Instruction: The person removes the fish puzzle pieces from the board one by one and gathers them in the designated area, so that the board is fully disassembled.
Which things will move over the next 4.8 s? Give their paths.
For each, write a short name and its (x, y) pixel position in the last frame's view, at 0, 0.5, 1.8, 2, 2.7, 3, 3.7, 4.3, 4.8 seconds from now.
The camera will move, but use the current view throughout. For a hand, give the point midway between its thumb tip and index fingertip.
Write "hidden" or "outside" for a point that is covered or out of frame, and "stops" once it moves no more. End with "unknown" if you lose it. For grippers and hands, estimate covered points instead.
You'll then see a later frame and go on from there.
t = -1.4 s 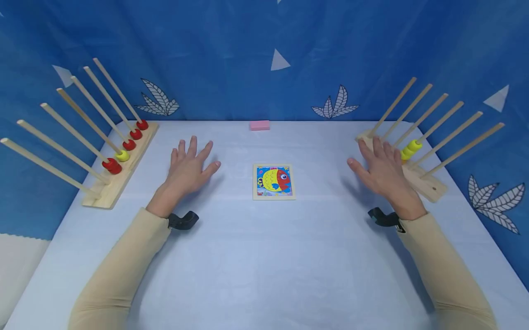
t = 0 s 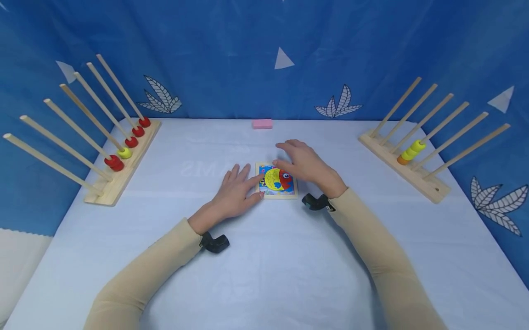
blue corner puzzle piece: (264, 171) (263, 171) (265, 170) (265, 170) (265, 168) (265, 168) (276, 164) (307, 163) (309, 165)
right hand: (275, 155) (258, 165) (261, 169) (262, 169) (261, 170) (262, 167) (274, 161) (307, 160) (309, 163)

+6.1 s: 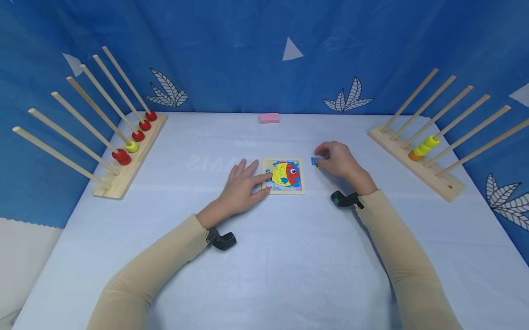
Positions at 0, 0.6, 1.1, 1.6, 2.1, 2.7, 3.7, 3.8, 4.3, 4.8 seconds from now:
yellow, red and blue fish-back puzzle piece: (283, 166) (283, 166) (283, 166) (283, 166) (281, 166) (281, 166) (281, 164) (281, 164) (297, 154) (314, 153)
right hand: (317, 157) (317, 156) (317, 154) (287, 156) (281, 163) (279, 165) (280, 165) (280, 164) (299, 151) (318, 149)

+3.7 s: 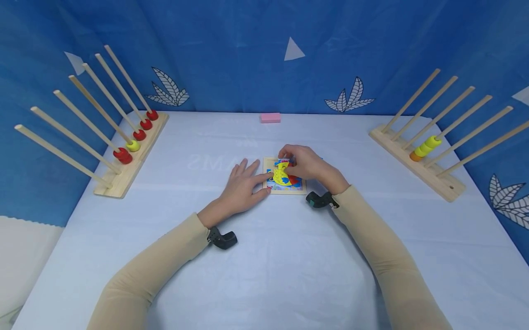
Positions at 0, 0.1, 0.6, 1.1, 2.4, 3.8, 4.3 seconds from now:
yellow, red and blue fish-back puzzle piece: (283, 164) (282, 164) (299, 154) (316, 153) (331, 161) stops
right hand: (281, 165) (281, 164) (301, 150) (320, 149) (336, 157) (336, 156) (328, 154)

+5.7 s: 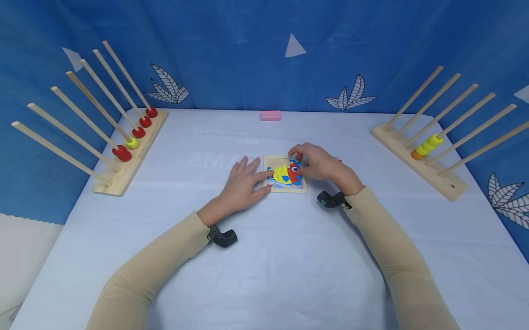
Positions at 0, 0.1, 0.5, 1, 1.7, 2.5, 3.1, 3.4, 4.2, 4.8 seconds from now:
red and blue fish-eye puzzle piece: (295, 165) (295, 164) (295, 164) (295, 163) (305, 159) (346, 160) stops
right hand: (292, 164) (292, 164) (292, 163) (292, 165) (304, 155) (347, 154) (348, 157) (348, 157) (348, 154) (345, 142)

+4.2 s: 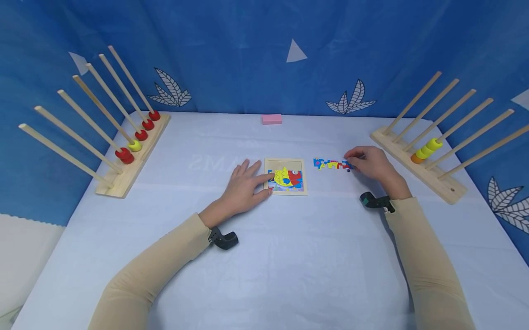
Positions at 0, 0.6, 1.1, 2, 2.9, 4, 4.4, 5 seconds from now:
blue and yellow fish-tail puzzle piece: (274, 177) (274, 177) (274, 177) (274, 177) (273, 176) (273, 174) (287, 164) (321, 172)
right hand: (348, 158) (346, 145) (301, 148) (273, 163) (271, 176) (273, 172) (288, 160) (323, 170)

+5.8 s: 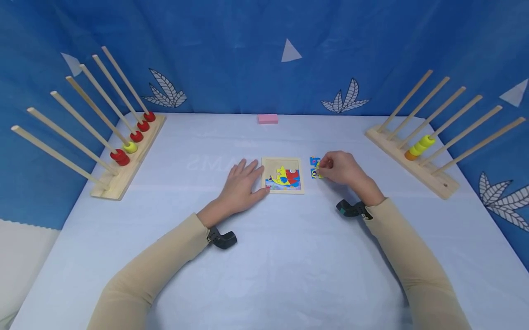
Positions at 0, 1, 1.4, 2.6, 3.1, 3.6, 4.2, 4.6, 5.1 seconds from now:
right hand: (321, 171) (323, 173) (323, 172) (278, 173) (279, 176) (278, 177) (279, 176) (279, 175) (286, 171)

